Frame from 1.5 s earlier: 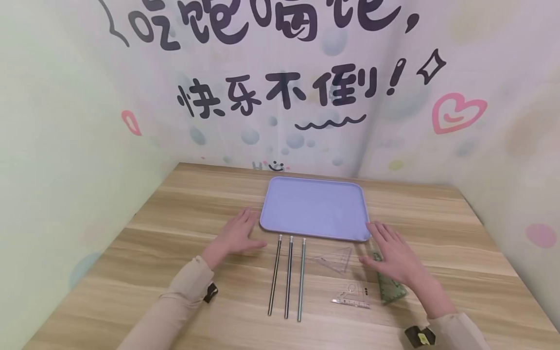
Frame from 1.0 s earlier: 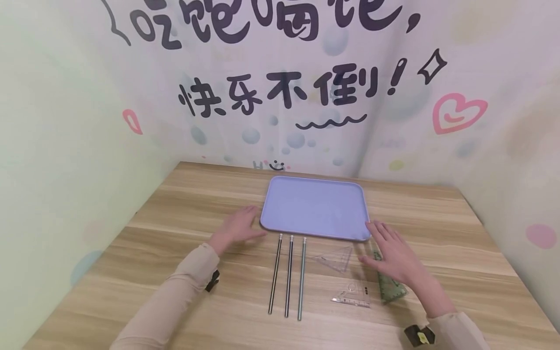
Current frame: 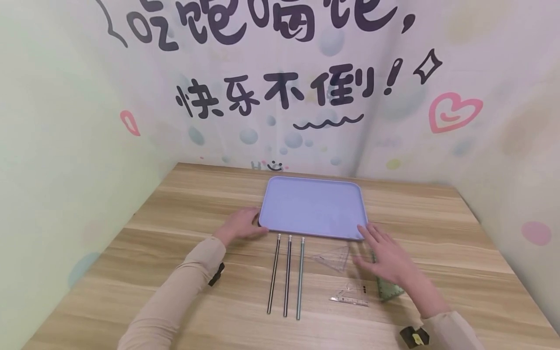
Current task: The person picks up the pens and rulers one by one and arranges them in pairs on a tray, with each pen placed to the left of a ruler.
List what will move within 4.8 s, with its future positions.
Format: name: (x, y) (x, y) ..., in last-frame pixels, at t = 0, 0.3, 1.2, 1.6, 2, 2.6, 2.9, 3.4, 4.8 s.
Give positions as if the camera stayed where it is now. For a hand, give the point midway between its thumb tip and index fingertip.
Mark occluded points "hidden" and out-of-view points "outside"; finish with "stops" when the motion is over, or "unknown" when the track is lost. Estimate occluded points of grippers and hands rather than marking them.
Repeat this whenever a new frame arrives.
right hand: (355, 242) (354, 243) (351, 243) (348, 242) (341, 243) (329, 247) (324, 252) (308, 267) (277, 295)

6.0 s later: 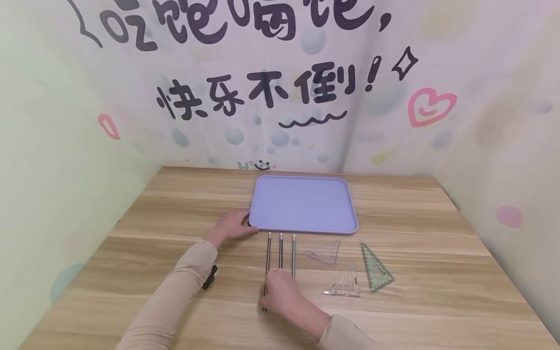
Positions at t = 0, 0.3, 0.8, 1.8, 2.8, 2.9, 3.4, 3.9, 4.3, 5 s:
black pen: (267, 269) (264, 270) (261, 270) (265, 267) (275, 248) (275, 246) (277, 235) (276, 226) (276, 218) (269, 210)
right hand: (267, 298) (267, 296) (266, 300) (270, 294) (280, 274) (280, 270) (279, 258) (278, 247) (277, 240) (270, 230)

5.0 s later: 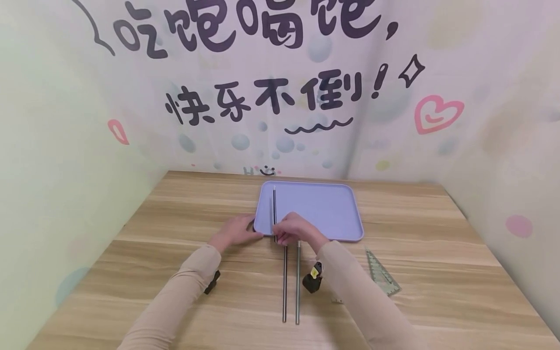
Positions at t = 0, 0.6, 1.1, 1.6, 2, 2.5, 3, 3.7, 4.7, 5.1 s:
right hand: (275, 235) (271, 229) (272, 226) (270, 222) (268, 221) (267, 223) (267, 224) (268, 224) (269, 222) (271, 221)

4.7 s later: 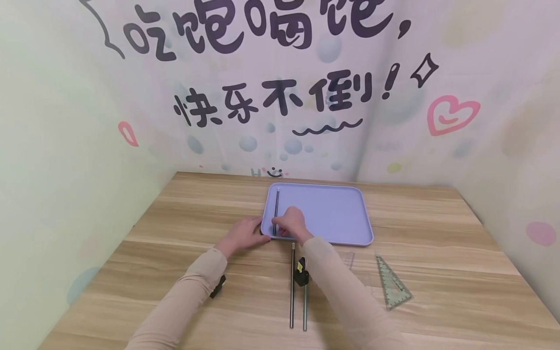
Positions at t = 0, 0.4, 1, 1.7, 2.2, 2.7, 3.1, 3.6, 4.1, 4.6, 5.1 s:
right hand: (276, 224) (279, 223) (281, 225) (282, 221) (277, 226) (284, 231) (293, 237) (306, 240) (319, 245) (333, 260) (342, 266)

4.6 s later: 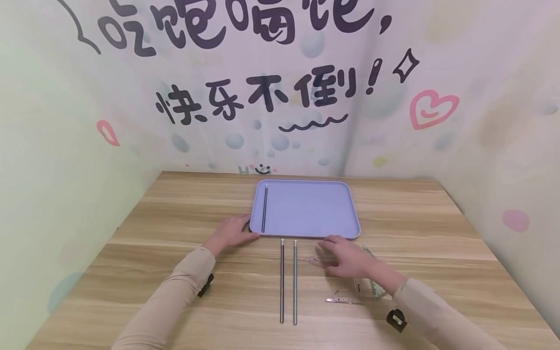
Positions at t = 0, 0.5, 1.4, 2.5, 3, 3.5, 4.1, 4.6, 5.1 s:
clear purple-tinted triangle ruler: (323, 260) (323, 260) (326, 262) (327, 251) (313, 230) (306, 224) (291, 215) (287, 213) (285, 212)
right hand: (321, 255) (330, 260) (331, 262) (331, 250) (320, 239) (309, 227) (296, 216) (292, 215) (290, 213)

